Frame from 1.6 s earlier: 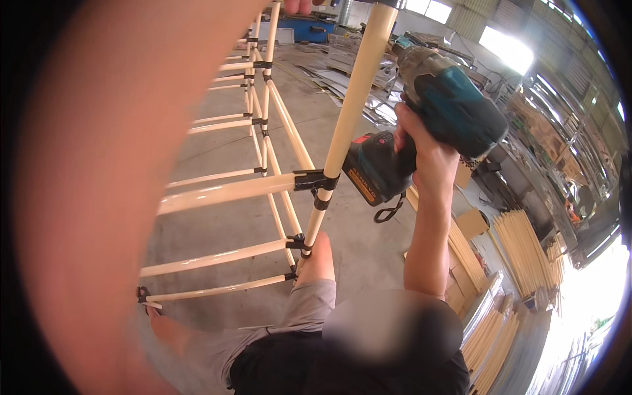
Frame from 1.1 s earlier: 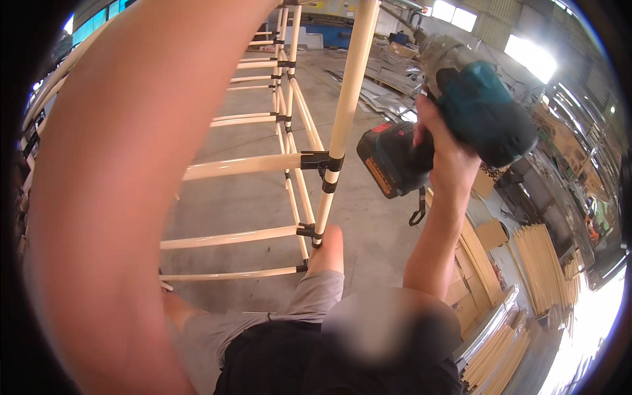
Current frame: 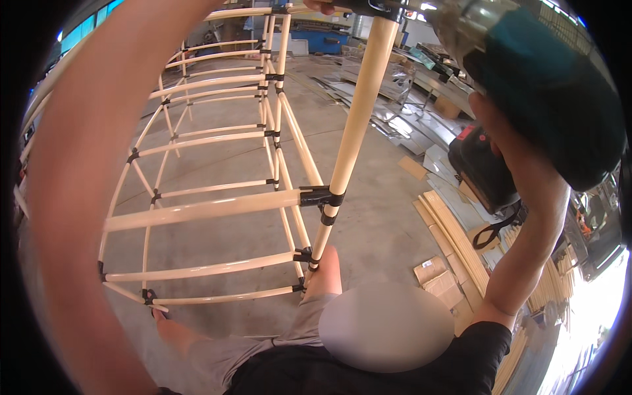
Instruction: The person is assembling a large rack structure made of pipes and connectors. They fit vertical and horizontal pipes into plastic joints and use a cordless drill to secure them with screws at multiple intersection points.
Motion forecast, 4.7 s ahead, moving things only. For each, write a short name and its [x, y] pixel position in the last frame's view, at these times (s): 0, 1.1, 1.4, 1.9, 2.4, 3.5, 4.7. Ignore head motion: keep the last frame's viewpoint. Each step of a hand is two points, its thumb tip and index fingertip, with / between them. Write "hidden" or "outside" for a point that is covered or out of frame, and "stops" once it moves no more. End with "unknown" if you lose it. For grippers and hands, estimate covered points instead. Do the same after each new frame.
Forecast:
teal cordless drill: [528, 109] [455, 177] [506, 187] [470, 189] [491, 212] [492, 186] [473, 175]
right hand: [472, 102]/[491, 115] [420, 142]/[431, 136] [472, 179]/[487, 166] [433, 169]/[445, 172] [451, 194]/[462, 205] [453, 154]/[461, 166] [433, 144]/[442, 169]

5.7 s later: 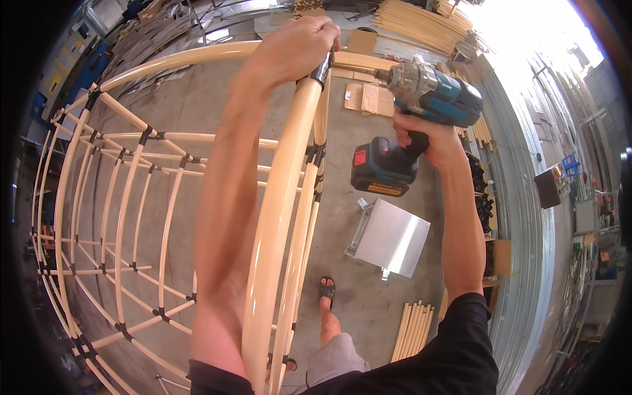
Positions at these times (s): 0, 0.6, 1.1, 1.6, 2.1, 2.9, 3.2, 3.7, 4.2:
teal cordless drill: [420, 117] [418, 113] [411, 110] [400, 107] [393, 168] [368, 163] [364, 162] [361, 166] [360, 156]
left hand: [333, 28]/[326, 47] [334, 28]/[329, 48] [325, 30]/[317, 53] [303, 31]/[284, 32] [319, 69]/[293, 74] [318, 68]/[291, 47] [319, 170]/[302, 162] [313, 166]/[297, 165] [313, 162]/[300, 163]
right hand: [401, 118]/[401, 113] [397, 116]/[400, 111] [385, 117]/[387, 108] [381, 114]/[382, 104] [380, 176]/[381, 169] [361, 170]/[360, 161] [360, 172]/[359, 163] [361, 171]/[358, 160] [358, 169]/[357, 157]

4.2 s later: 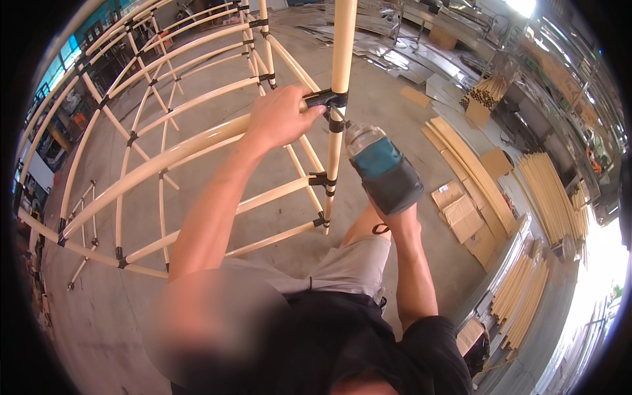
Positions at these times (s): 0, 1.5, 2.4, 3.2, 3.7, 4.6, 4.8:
teal cordless drill: [380, 170] [362, 162] [359, 213] [338, 240] [363, 227] [340, 208] [342, 208]
left hand: [321, 110]/[311, 105] [311, 99]/[309, 84] [321, 185]/[315, 173] [313, 189]/[309, 177] [317, 188]/[311, 177] [316, 193]/[307, 182] [315, 196]/[308, 186]
right hand: [363, 182]/[376, 168] [348, 174]/[359, 158] [345, 206]/[349, 206] [326, 240]/[329, 236] [349, 223]/[350, 224] [328, 204]/[330, 205] [329, 203]/[329, 202]

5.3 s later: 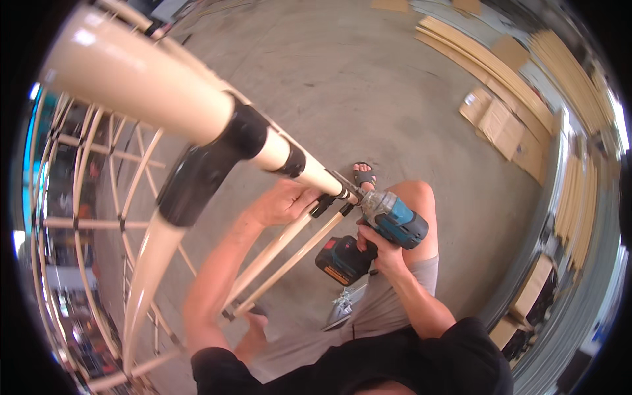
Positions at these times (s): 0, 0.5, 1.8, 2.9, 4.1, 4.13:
teal cordless drill: [380, 227] [378, 257] [380, 252] [384, 248] [384, 225] [385, 224]
left hand: [317, 195]/[323, 190] [312, 146]/[357, 169] [342, 166]/[351, 180] [326, 153]/[351, 173] [336, 192]/[331, 173] [336, 192]/[329, 174]
right hand: [361, 227]/[361, 222] [361, 256]/[363, 251] [361, 250]/[365, 245] [361, 244]/[366, 236] [365, 229]/[370, 223] [366, 230]/[370, 223]

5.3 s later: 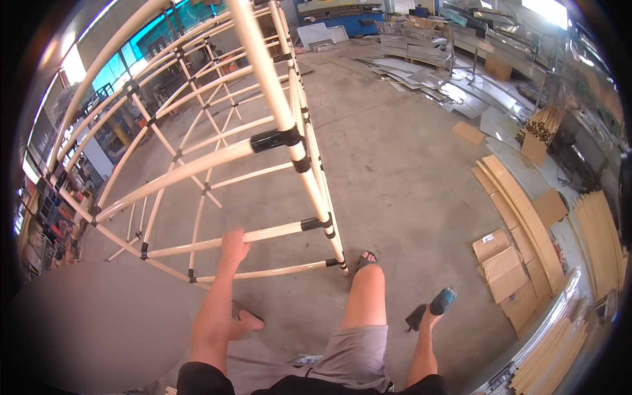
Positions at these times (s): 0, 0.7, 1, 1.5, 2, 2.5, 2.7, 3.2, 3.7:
teal cordless drill: [436, 306] [428, 318] [432, 317] hidden hidden hidden hidden hidden hidden
large beige pipe rack with black joints: [212, 143] [212, 143] [212, 143] [189, 200] [165, 183] [151, 167] [143, 168] [145, 158] [133, 151]
left hand: [249, 240]/[244, 239] [237, 250]/[223, 239] [205, 250]/[212, 252] [202, 242]/[209, 245] [184, 224]/[189, 230] [190, 203]/[190, 211] [187, 213]/[192, 220] [171, 215]/[177, 218] [159, 193]/[162, 195]
right hand: [431, 303]/[436, 302] [413, 331]/[418, 333] [426, 313]/[428, 314] [361, 178]/[362, 184] [278, 171]/[283, 183] [186, 190]/[190, 194] [197, 203]/[201, 208] [218, 206]/[221, 214] [170, 208]/[176, 207]

